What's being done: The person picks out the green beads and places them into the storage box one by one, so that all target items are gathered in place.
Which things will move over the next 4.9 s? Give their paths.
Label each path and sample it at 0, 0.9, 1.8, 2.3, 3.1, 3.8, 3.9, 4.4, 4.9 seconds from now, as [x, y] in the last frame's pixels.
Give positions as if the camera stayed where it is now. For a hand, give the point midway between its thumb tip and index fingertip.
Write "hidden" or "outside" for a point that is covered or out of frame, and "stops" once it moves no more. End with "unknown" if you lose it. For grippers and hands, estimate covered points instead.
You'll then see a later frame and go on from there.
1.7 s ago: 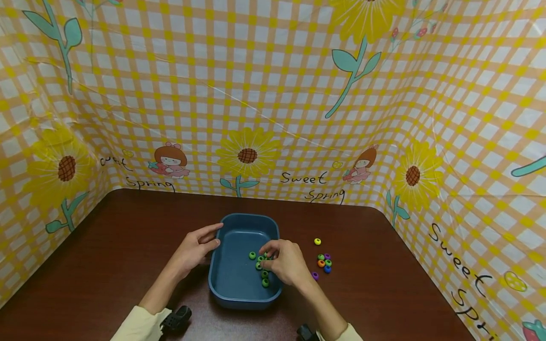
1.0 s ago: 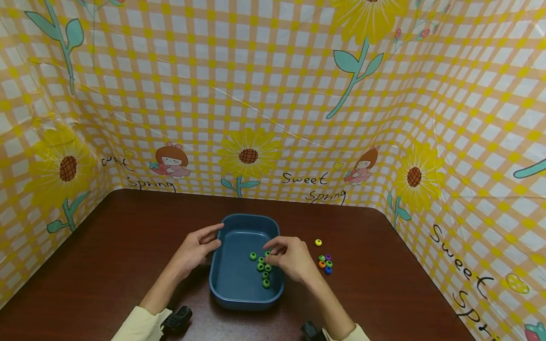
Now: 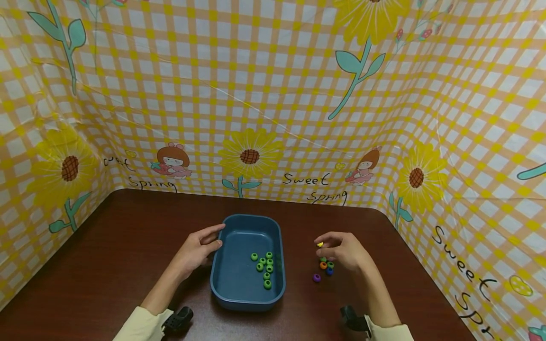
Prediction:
green bead: [330, 265] [330, 265] [333, 268] [332, 265] [313, 250] [296, 242] [293, 242] [276, 248] [265, 256]
right hand: [330, 246] [346, 262] [347, 269] [345, 264] [326, 249] [309, 242] [306, 242] [290, 247] [279, 255]

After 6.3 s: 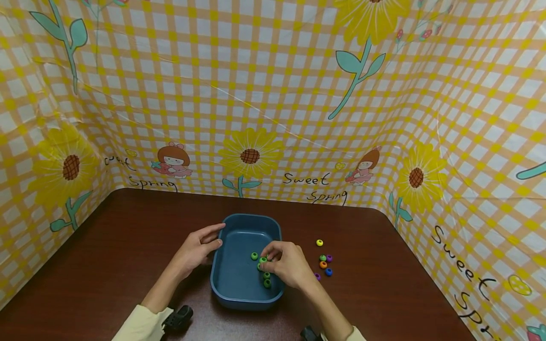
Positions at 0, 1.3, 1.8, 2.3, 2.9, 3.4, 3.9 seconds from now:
green bead: [264, 260] [228, 253] stops
right hand: [276, 260] [283, 253] [308, 240] [327, 243] [337, 251] [337, 254] [334, 256]

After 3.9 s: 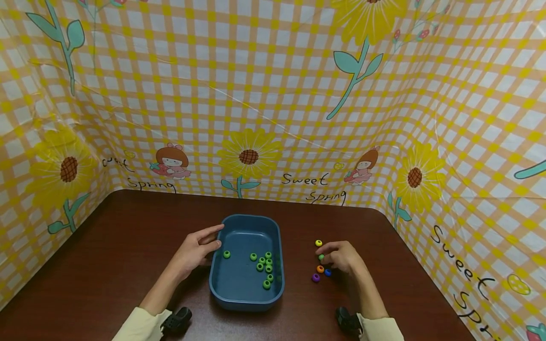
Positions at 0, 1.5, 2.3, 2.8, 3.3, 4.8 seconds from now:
green bead: [322, 257] [304, 244] [282, 243] [268, 252] [262, 259] [261, 263]
right hand: [334, 256] [316, 241] [296, 241] [280, 250] [276, 257] [275, 262]

